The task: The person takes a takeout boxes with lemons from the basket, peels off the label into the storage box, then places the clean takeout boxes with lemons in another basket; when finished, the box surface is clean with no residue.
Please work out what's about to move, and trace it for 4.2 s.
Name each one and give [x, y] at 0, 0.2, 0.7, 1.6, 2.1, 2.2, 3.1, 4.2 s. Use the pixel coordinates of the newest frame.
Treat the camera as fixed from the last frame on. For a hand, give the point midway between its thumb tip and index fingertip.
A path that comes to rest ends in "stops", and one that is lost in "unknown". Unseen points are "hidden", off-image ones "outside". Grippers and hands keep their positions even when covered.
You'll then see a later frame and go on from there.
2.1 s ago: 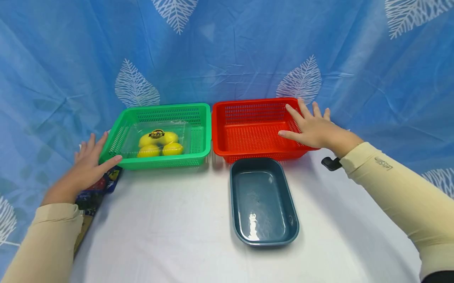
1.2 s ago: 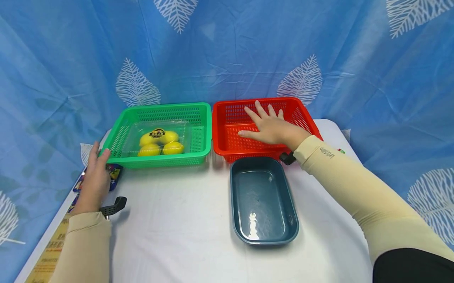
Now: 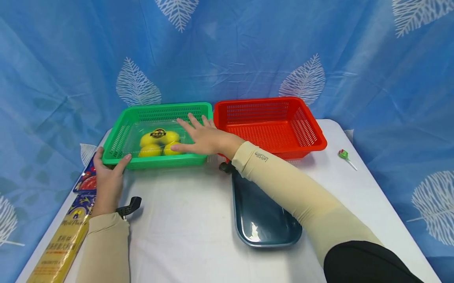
right hand: [175, 132] [168, 135] [166, 135] [177, 129] [178, 131] [178, 131] [178, 131] [177, 125]

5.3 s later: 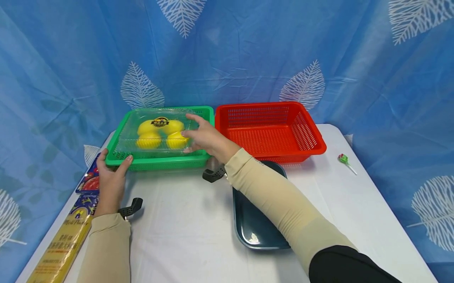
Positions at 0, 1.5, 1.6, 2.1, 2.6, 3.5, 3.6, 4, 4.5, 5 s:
clear takeout box with lemons: [157, 132] [156, 133] [156, 133] [158, 140] [162, 150] [172, 171] [172, 174] [174, 183] [180, 192] [182, 195]
black and gold label sticker: [160, 122] [160, 122] [160, 122] [162, 128] [165, 138] [175, 159] [176, 161] [178, 171] [181, 180] [182, 186]
right hand: [183, 123] [187, 123] [188, 124] [192, 130] [196, 140] [210, 160] [211, 163] [213, 172] [213, 182] [213, 187]

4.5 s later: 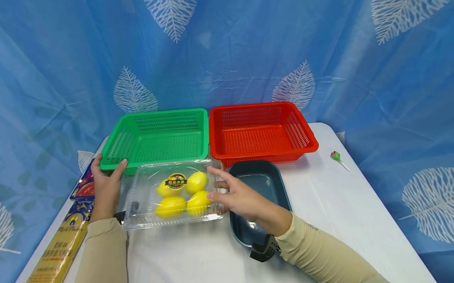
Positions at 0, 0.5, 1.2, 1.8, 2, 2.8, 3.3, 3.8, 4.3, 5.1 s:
black and gold label sticker: [176, 182] [177, 188] [176, 192] [177, 188] [178, 188] [178, 187] stops
left hand: [111, 157] [111, 157] [111, 157] [110, 157] [110, 157] [122, 171] [146, 188] [147, 189] [151, 189] [154, 188]
right hand: [208, 183] [208, 187] [205, 193] [209, 191] [209, 191] [209, 191] [209, 191] [208, 191] [208, 191] [211, 189]

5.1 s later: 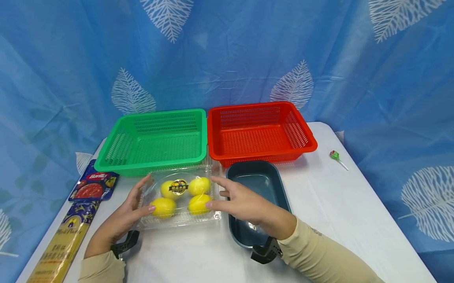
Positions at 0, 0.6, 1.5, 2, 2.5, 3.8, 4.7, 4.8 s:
black and gold label sticker: [179, 187] [179, 187] [179, 187] [178, 187] [177, 187] [176, 193] [204, 189] [209, 188]
right hand: [209, 190] [207, 181] [183, 178] [179, 184] [181, 189] [178, 185] [212, 185] [217, 184]

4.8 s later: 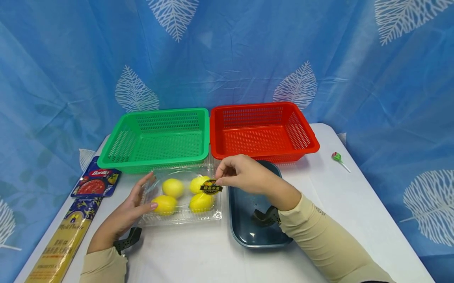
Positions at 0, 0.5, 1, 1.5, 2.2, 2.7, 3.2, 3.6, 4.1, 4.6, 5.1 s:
black and gold label sticker: [211, 187] [247, 193] [255, 204] stops
right hand: [219, 183] [252, 189] [260, 197] [260, 188] [271, 163] [286, 156] [296, 152] stops

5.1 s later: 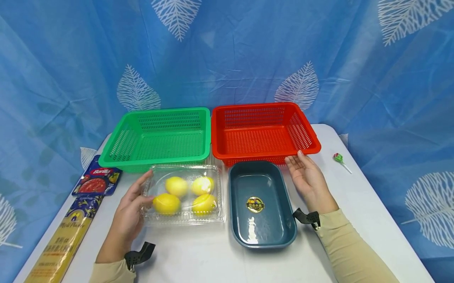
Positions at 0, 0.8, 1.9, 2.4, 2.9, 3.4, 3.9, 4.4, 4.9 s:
clear takeout box with lemons: [184, 195] [174, 197] [193, 152] [211, 134] [227, 121] [239, 118] [258, 126] [259, 133] [260, 134]
left hand: [152, 184] [134, 185] [153, 141] [169, 125] [192, 110] [211, 103] [233, 108] [238, 118] [241, 123]

